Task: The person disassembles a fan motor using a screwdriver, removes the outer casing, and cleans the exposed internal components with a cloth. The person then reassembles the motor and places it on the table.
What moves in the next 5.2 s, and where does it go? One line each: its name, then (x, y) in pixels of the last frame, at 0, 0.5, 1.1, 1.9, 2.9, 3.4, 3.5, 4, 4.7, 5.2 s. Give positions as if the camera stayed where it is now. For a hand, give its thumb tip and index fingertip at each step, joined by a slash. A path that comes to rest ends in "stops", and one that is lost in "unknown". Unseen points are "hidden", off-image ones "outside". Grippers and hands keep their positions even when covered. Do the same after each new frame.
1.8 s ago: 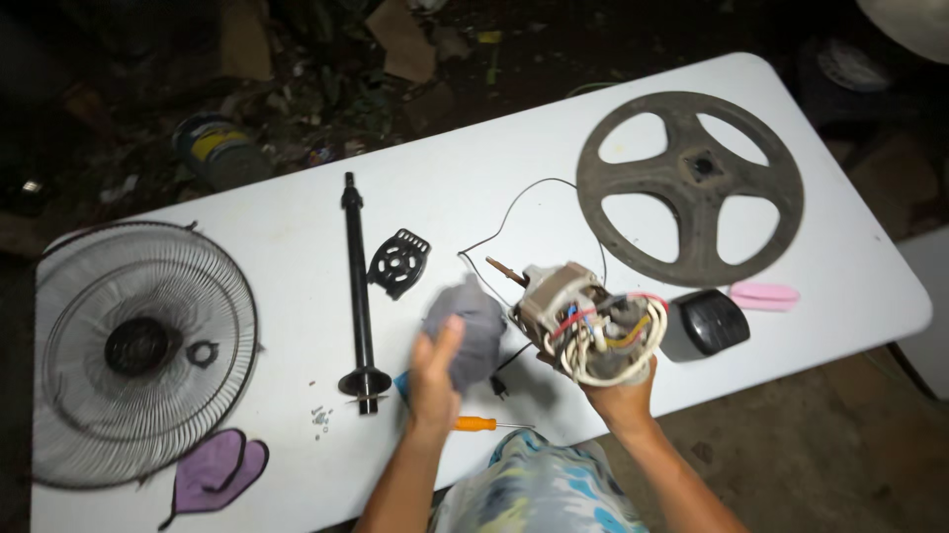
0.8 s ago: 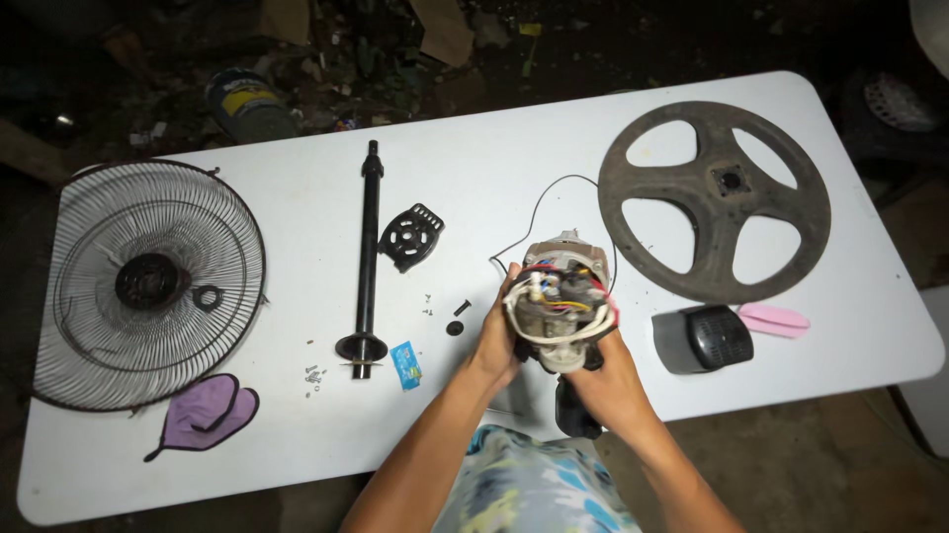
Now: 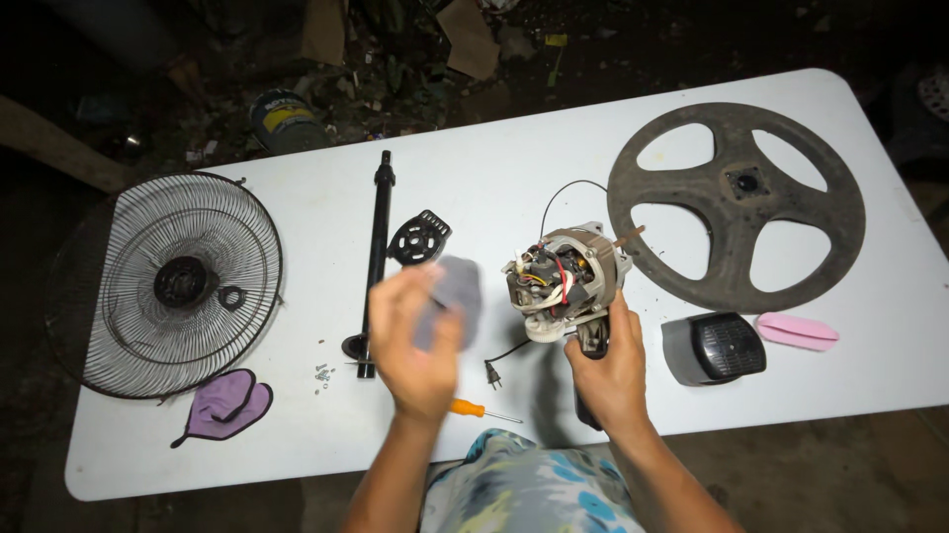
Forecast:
fan motor with wires and black neck: (568, 281) (588, 283) (627, 286) (646, 287) (666, 304) (687, 316) (687, 317) (668, 309) (652, 285) (634, 290)
gray cloth: (452, 301) (557, 389) (498, 285) (506, 350) (529, 313) (533, 319) (509, 316) (547, 354) (561, 359) (584, 338)
left hand: (452, 305)/(438, 277) (552, 408)/(564, 365) (554, 343)/(577, 333) (512, 336)/(518, 345) (538, 328)/(531, 319) (524, 347)/(531, 336) (541, 342)/(543, 335) (540, 378)/(553, 367) (558, 367)/(568, 356) (571, 361)/(581, 354)
right hand: (572, 339)/(603, 277) (594, 335)/(643, 282) (612, 331)/(626, 293) (609, 350)/(603, 320) (639, 384)/(591, 353) (663, 395)/(608, 323) (661, 394)/(605, 328) (651, 391)/(590, 315) (686, 342)/(618, 328) (611, 379)/(599, 352)

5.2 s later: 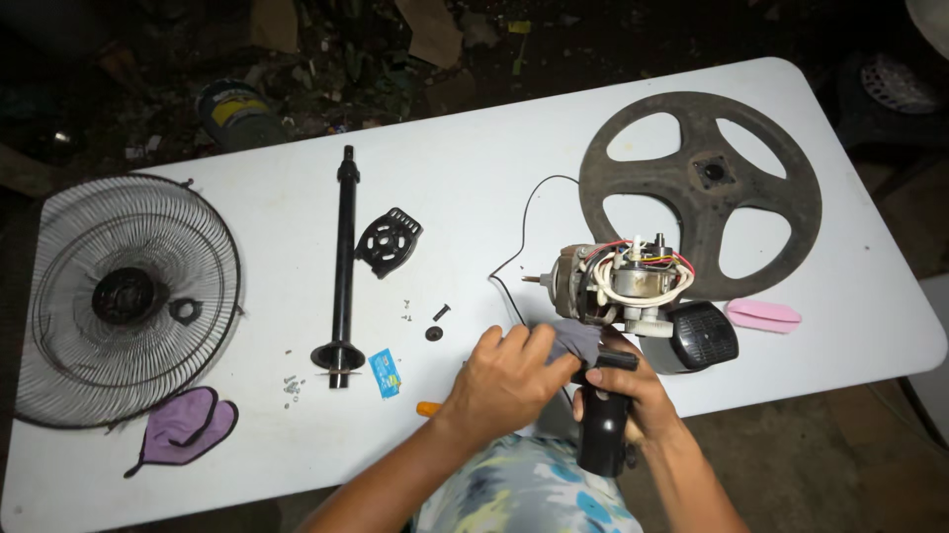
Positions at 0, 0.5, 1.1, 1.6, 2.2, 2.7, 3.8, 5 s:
fan motor with wires and black neck: (615, 287) (625, 284) (634, 320) (629, 325) (650, 353) (693, 333) (536, 348) (536, 323)
gray cloth: (569, 343) (523, 333) (530, 299) (520, 335) (564, 389) (519, 333) (497, 230) (512, 356)
left hand: (557, 367)/(567, 359) (524, 358)/(534, 342) (532, 335)/(523, 310) (544, 367)/(522, 349) (587, 416)/(566, 404) (525, 379)/(521, 363) (518, 290)/(556, 269) (488, 393)/(510, 377)
right hand: (596, 381)/(582, 352) (619, 373)/(582, 342) (604, 410)/(567, 375) (605, 422)/(563, 390) (647, 379)/(630, 339) (628, 397)/(598, 341) (603, 368)/(594, 293) (596, 356)/(588, 282)

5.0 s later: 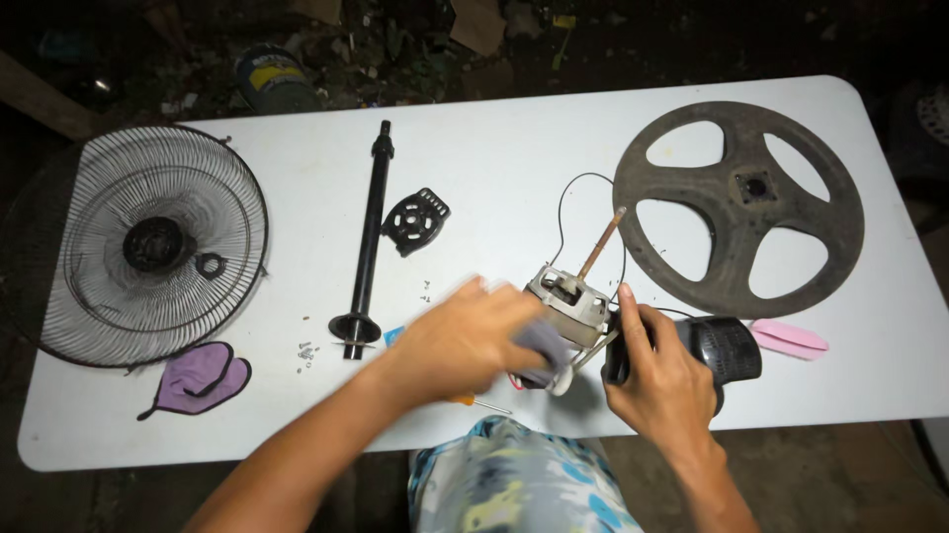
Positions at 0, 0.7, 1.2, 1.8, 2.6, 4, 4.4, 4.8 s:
fan motor with wires and black neck: (564, 318) (571, 325) (567, 317) (574, 287) (575, 291) (718, 311) (701, 320) (664, 293)
gray cloth: (540, 346) (548, 356) (505, 268) (545, 356) (611, 346) (598, 335) (487, 278) (618, 353)
left hand: (512, 381)/(536, 367) (533, 374)/(558, 377) (519, 327)/(531, 312) (575, 391)/(582, 360) (585, 391)/(598, 368) (559, 370)/(579, 337) (488, 310)/(496, 265) (613, 384)/(625, 377)
right hand: (621, 358)/(624, 282) (619, 360)/(634, 285) (620, 362)/(640, 284) (599, 343)/(659, 273) (609, 340)/(676, 287) (697, 395)/(622, 331) (679, 404)/(610, 379) (692, 370)/(644, 323)

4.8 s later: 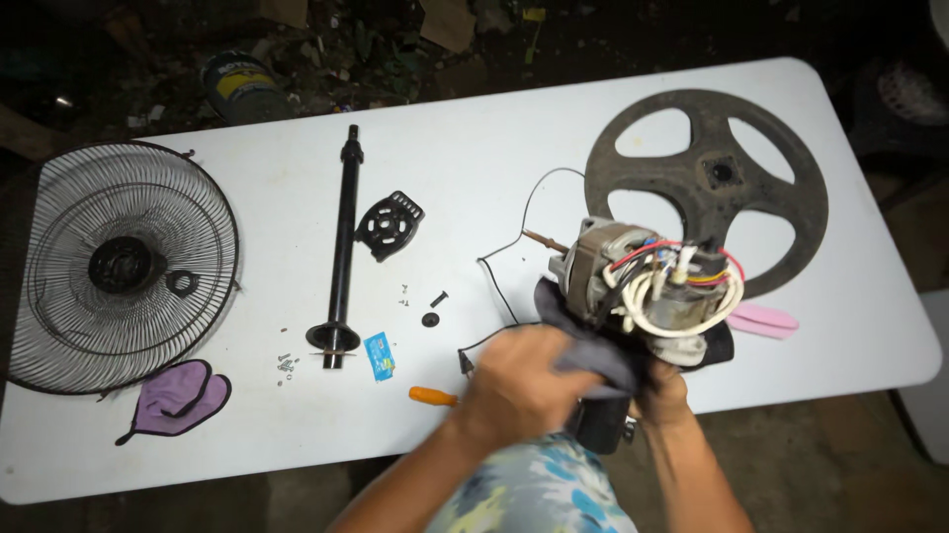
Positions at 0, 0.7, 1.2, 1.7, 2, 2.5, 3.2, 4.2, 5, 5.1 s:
fan motor with wires and black neck: (638, 284) (611, 350) (495, 377) (480, 374) (477, 377) (473, 379) (498, 378) (500, 341) (510, 334) (502, 340)
gray cloth: (587, 349) (448, 318) (437, 317) (509, 284) (500, 286) (429, 310) (461, 293) (418, 339) (432, 328) (419, 327)
left hand: (584, 381)/(595, 373) (439, 346)/(443, 305) (403, 333)/(440, 297) (476, 295)/(515, 269) (492, 299)/(509, 279) (392, 332)/(426, 317) (441, 294)/(469, 295) (403, 366)/(435, 312) (487, 429)/(457, 322) (487, 415)/(444, 318)
right hand: (667, 360)/(621, 314) (599, 382)/(589, 317) (552, 376)/(554, 320) (539, 359)/(530, 309) (528, 358)/(528, 307) (523, 361)/(520, 299) (489, 395)/(515, 309) (516, 349)/(566, 304) (514, 354)/(567, 323) (496, 370)/(544, 335)

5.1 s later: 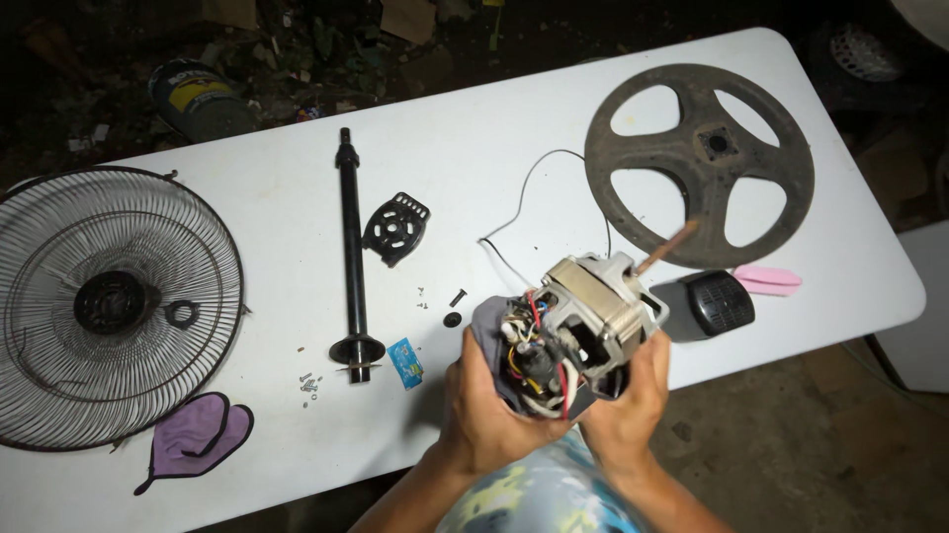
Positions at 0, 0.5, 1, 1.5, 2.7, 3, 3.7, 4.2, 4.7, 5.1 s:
fan motor with wires and black neck: (575, 330) (564, 335) (587, 327) (639, 268) (648, 271) (652, 282) (648, 297) (641, 294) stops
gray cloth: (489, 329) (480, 344) (502, 332) (445, 341) (446, 365) stops
orange-handled screwdriver: hidden hidden hidden hidden (481, 371) (523, 393) (581, 359) (575, 356) (585, 347) (563, 347)
left hand: (585, 408)/(518, 316) (562, 400)/(510, 334) (546, 351)/(528, 301) (470, 347)/(445, 342) (485, 377)/(484, 358) (518, 399)/(521, 371) (580, 360)/(578, 347) (574, 359)/(570, 344) (585, 359)/(583, 329) (536, 343)/(515, 303)
right hand: (565, 361)/(612, 320) (603, 403)/(612, 318) (641, 341)/(595, 322) (662, 291)/(654, 238) (678, 298)/(662, 225) (689, 307)/(654, 232) (689, 318)/(636, 247) (681, 313)/(632, 244) (683, 313)/(634, 246) (679, 313)/(635, 251)

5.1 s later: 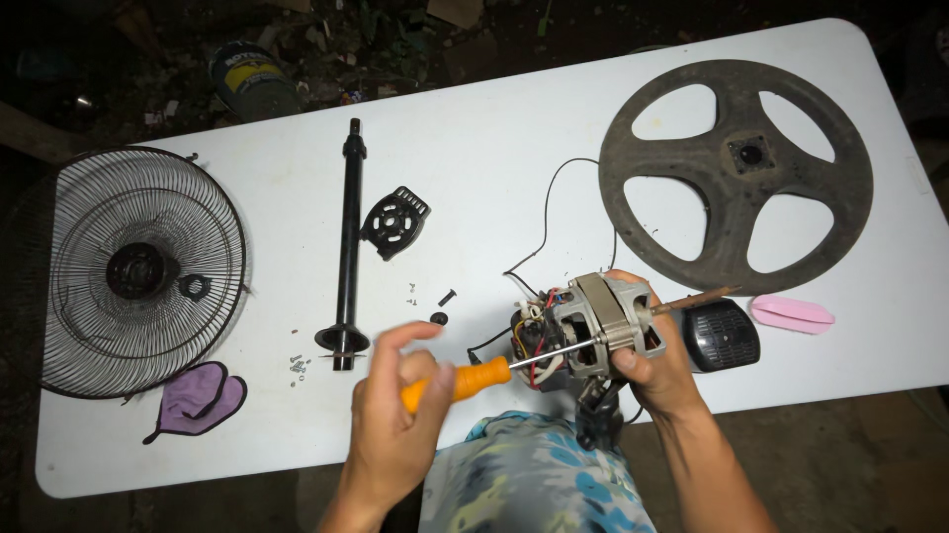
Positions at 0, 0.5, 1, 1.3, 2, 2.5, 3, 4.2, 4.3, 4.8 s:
fan motor with wires and black neck: (590, 326) (581, 329) (588, 329) (584, 339) (588, 334) (605, 340) (573, 328) (576, 320) (579, 322) (596, 332)
orange-handled screwdriver: (477, 379) (473, 363) (472, 372) (467, 390) (460, 374) (464, 360) (523, 402) (525, 401) (527, 402) (535, 401)
left hand: (452, 370)/(442, 324) (431, 343)/(421, 294) (448, 373)/(457, 361) (473, 402)/(478, 391) (462, 386)/(457, 364) (489, 362)/(498, 326) (565, 446)/(571, 376) (561, 429)/(562, 394) (566, 429)/(565, 395) (573, 433)/(576, 393)
right hand: (618, 358)/(604, 278) (602, 358)/(599, 284) (607, 366)/(603, 283) (600, 381)/(602, 290) (604, 384)/(621, 287) (647, 378)/(620, 283) (602, 368)/(604, 281) (678, 345)/(683, 315) (685, 345)/(683, 336) (705, 363)/(696, 344)

